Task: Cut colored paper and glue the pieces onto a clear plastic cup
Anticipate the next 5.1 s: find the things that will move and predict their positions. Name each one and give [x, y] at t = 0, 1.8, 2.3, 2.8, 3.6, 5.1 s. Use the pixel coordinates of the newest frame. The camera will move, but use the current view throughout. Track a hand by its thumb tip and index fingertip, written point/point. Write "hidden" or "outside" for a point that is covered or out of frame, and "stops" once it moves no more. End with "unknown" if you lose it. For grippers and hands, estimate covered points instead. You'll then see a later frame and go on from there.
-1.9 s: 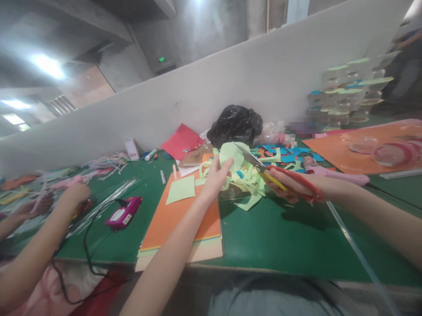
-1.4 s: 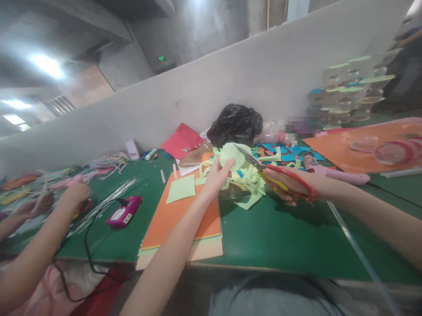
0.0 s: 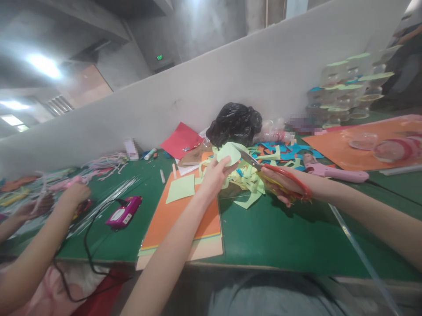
left hand: [232, 157]/[231, 154] [232, 159]/[229, 154] [233, 159]/[230, 158] [234, 160]/[231, 157] [236, 162]/[232, 164] [231, 158]/[230, 159]
right hand: [258, 173]/[268, 185] [257, 178]/[264, 184] [260, 173]/[275, 188] [260, 176]/[271, 188] [260, 176]/[278, 194] unknown

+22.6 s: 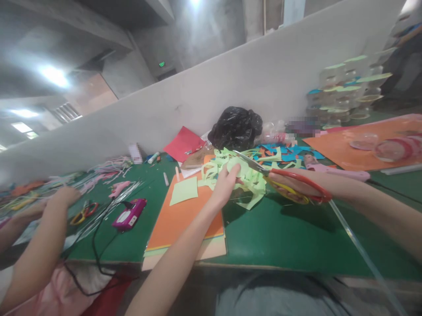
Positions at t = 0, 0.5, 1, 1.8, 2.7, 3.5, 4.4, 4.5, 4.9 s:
scissors with red and yellow handles: hidden hidden [275, 175] [266, 177] [264, 180] stops
light green paper piece on a small clear plastic cup: [234, 167] [235, 168] [234, 167] [254, 177] [255, 176] [253, 194] stops
left hand: [238, 165]/[239, 168] [240, 165]/[239, 163] [241, 164]/[240, 169] [257, 184]/[255, 170] [252, 178]/[250, 169] [240, 200]/[247, 188] [258, 201]/[253, 191] stops

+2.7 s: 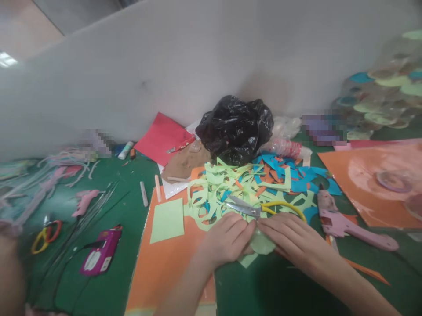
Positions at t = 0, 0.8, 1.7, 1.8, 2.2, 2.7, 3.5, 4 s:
light green paper piece on a small clear plastic cup: [261, 241] [255, 255] [257, 262] [257, 262] [256, 260] [256, 255] [252, 254] [252, 257]
left hand: [258, 250]/[255, 223] [239, 261]/[248, 246] [262, 273]/[256, 252] [262, 273]/[256, 253] [260, 273]/[256, 253] [257, 268]/[256, 251] [243, 266]/[244, 251] [206, 264]/[210, 252]
right hand: [273, 236]/[257, 227] [269, 255]/[259, 248] [269, 277]/[262, 266] [266, 277]/[261, 266] [263, 264]/[260, 270] [262, 259]/[263, 266] [268, 262]/[264, 273] [279, 270]/[260, 269]

